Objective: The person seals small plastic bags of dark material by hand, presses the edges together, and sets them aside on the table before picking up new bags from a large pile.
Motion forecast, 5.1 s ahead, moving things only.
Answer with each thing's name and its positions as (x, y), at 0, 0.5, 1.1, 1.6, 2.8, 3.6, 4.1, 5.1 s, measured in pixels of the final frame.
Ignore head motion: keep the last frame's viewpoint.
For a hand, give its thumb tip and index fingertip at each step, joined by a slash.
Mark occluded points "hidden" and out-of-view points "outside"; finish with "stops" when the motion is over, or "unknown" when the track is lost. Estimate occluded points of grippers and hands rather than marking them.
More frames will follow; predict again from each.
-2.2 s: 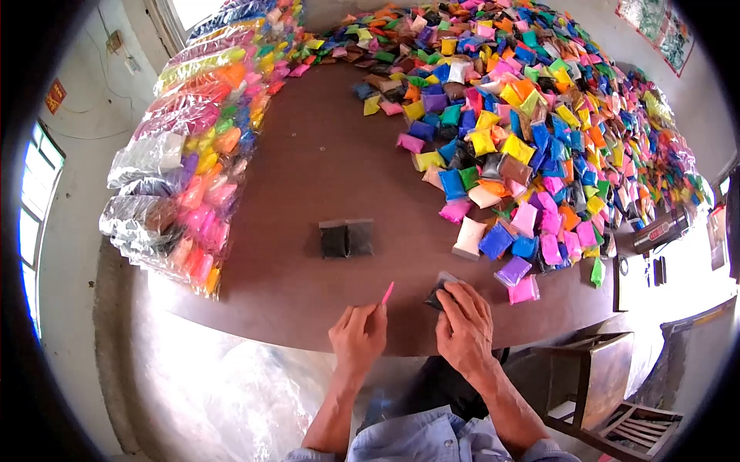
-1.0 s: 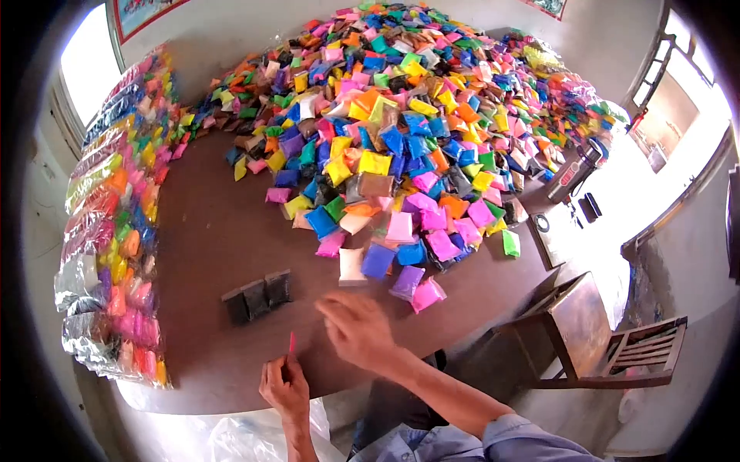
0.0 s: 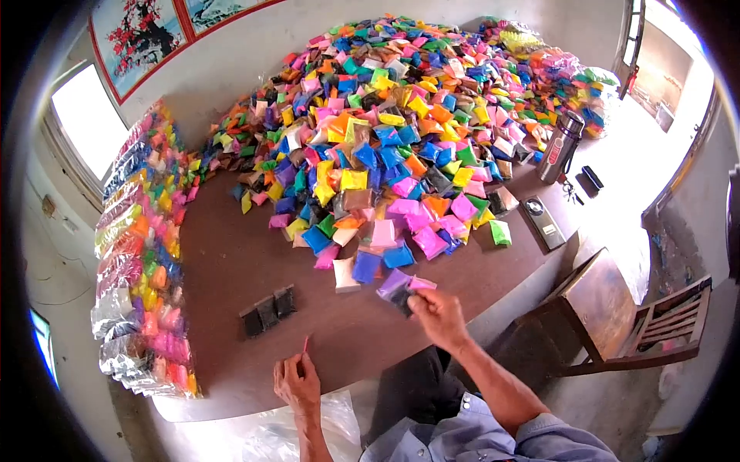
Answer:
small bag of dark material: (404, 299) (362, 332) (358, 325) stops
left hand: (303, 357)/(300, 359) (356, 334)/(353, 330) (349, 331)/(352, 335) (349, 332)/(352, 333) (363, 336)/(364, 342) (354, 333)/(356, 335) (353, 334)/(355, 334) (357, 333)/(359, 340)
right hand: (412, 300)/(409, 297) (372, 342)/(369, 329) (365, 330)/(364, 327) (361, 327)/(365, 328) (369, 322)/(372, 327) (366, 331)/(371, 331) stops

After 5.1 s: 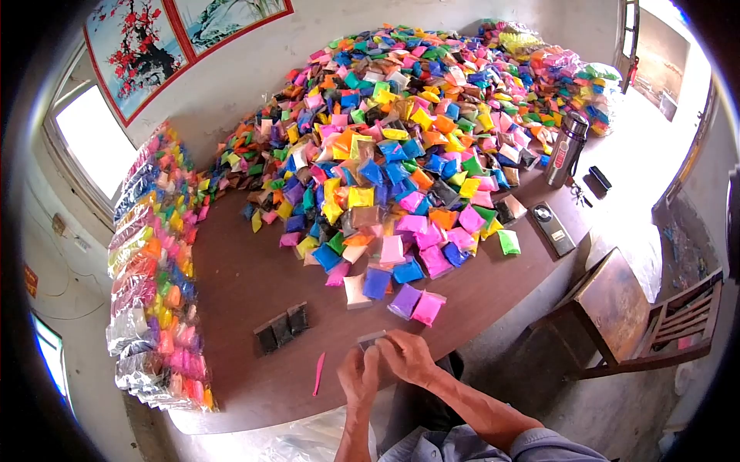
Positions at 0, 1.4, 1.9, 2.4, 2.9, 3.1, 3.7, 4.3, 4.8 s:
small bag of dark material: (370, 343) (377, 333) (372, 337) (356, 305) (335, 260) (336, 255) (337, 258) (335, 254) (337, 251)
left hand: (368, 348)/(371, 355) (371, 351)/(370, 361) (367, 349)/(366, 356) (345, 303)/(346, 307) (327, 257)/(332, 263) (327, 253)/(333, 261) (325, 258)/(334, 265) (330, 257)/(338, 265) (332, 257)/(340, 263)
right hand: (378, 345)/(383, 343) (383, 337)/(391, 335) (378, 342)/(384, 340) (361, 305)/(365, 304) (338, 255)/(343, 259) (340, 251)/(344, 253) (341, 251)/(344, 255) (344, 250)/(346, 253) (345, 248)/(346, 248)

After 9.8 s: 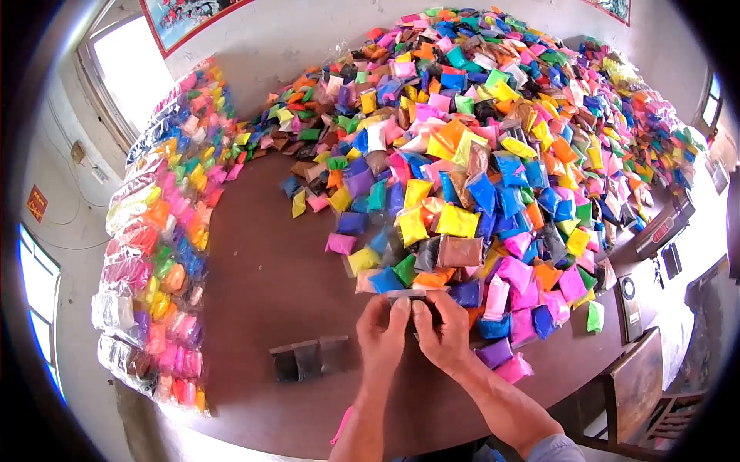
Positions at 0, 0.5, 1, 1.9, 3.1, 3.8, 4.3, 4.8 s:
small bag of dark material: (408, 300) (413, 297) (417, 293) (421, 287) (414, 297) (405, 310) (413, 407) (417, 417)
left hand: (399, 296)/(405, 301) (407, 303)/(408, 307) (408, 304)/(410, 304) (409, 303)/(411, 302) (405, 300)/(407, 300) (392, 304)/(397, 310) (405, 404)/(405, 399) (406, 413)/(405, 409)
right hand: (417, 304)/(420, 298) (422, 302)/(423, 295) (427, 299)/(425, 293) (426, 298)/(427, 291) (422, 302)/(424, 293) (413, 311)/(416, 305) (424, 408)/(424, 402) (429, 420)/(432, 412)

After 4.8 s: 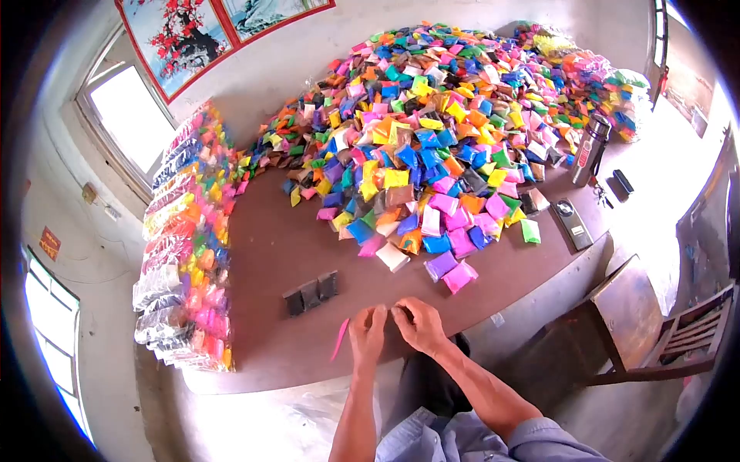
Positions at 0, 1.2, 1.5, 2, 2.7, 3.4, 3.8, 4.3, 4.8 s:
small bag of dark material: (388, 313) (387, 304) (393, 300) (394, 298) (397, 295) (393, 296) (390, 299) (389, 303) (388, 306)
right hand: (395, 311)/(398, 307) (397, 309)/(401, 302) (399, 307)/(404, 300) (401, 305)/(405, 296) (403, 303)/(410, 290) (399, 306)/(406, 292) (399, 307)/(402, 296) stops

